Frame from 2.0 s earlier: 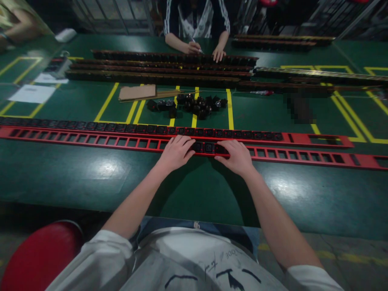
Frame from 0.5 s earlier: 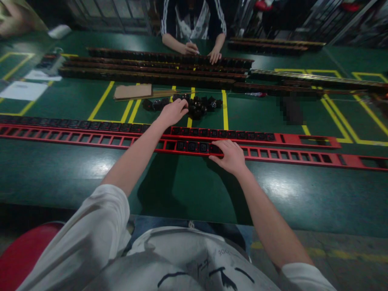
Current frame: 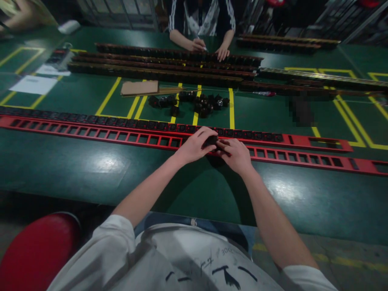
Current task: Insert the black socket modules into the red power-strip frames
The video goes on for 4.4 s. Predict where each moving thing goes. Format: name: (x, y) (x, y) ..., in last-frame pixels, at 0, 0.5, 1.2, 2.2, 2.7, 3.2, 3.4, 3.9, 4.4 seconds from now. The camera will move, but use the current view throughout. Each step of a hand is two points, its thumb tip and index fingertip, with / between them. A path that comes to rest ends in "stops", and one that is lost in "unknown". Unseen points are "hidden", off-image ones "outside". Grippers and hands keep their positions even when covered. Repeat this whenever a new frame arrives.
black socket module: (212, 141) (220, 151) (221, 150) (221, 148) (220, 151) (233, 140) (233, 145) (232, 149) (231, 149)
left hand: (216, 146)/(218, 136) (222, 160)/(221, 145) (219, 152)/(222, 143) (219, 151)/(222, 140) (219, 154)/(219, 143) (217, 151)/(222, 147) stops
right hand: (218, 151)/(216, 144) (221, 150)/(216, 146) (222, 152)/(215, 148) (220, 152)/(219, 141) (220, 154)/(218, 143) (232, 146)/(235, 131) (231, 149)/(230, 137) (231, 152)/(225, 142) (229, 152)/(223, 143)

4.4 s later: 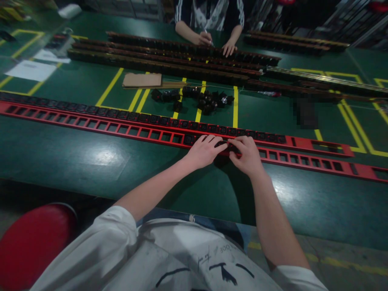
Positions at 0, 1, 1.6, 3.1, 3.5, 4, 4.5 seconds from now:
left hand: (217, 150)/(226, 145) (217, 150)/(227, 144) (217, 150)/(227, 144) (212, 147)/(215, 140) (212, 146)/(213, 142) (203, 146)/(205, 139) (201, 145)/(203, 140)
right hand: (231, 151)/(226, 141) (230, 150)/(228, 144) (231, 149)/(231, 142) (224, 149)/(220, 141) stops

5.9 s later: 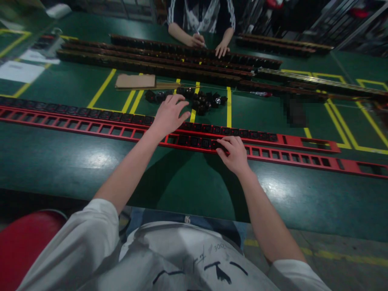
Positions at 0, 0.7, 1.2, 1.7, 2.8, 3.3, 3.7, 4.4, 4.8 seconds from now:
black socket module: (172, 106) (173, 105) (178, 114) (175, 130) (172, 124) (174, 123) (167, 134) (173, 139) (173, 141)
left hand: (189, 112)/(189, 105) (178, 110)/(180, 103) (183, 114)/(182, 110) (177, 131)/(180, 127) (181, 126)/(176, 115) (176, 124)/(180, 116) (172, 139)/(178, 124) (177, 144)/(178, 136) (178, 146)/(184, 137)

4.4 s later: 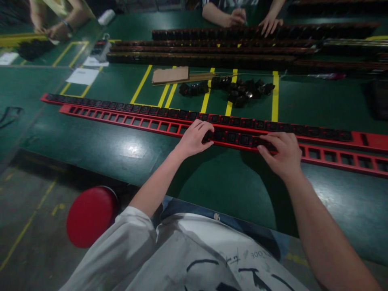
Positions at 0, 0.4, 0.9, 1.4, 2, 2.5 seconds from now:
left hand: (211, 141)/(213, 132) (214, 143)/(220, 133) (212, 142)/(217, 128) (210, 139)/(219, 124) (210, 139)/(219, 129) (210, 140)/(219, 128)

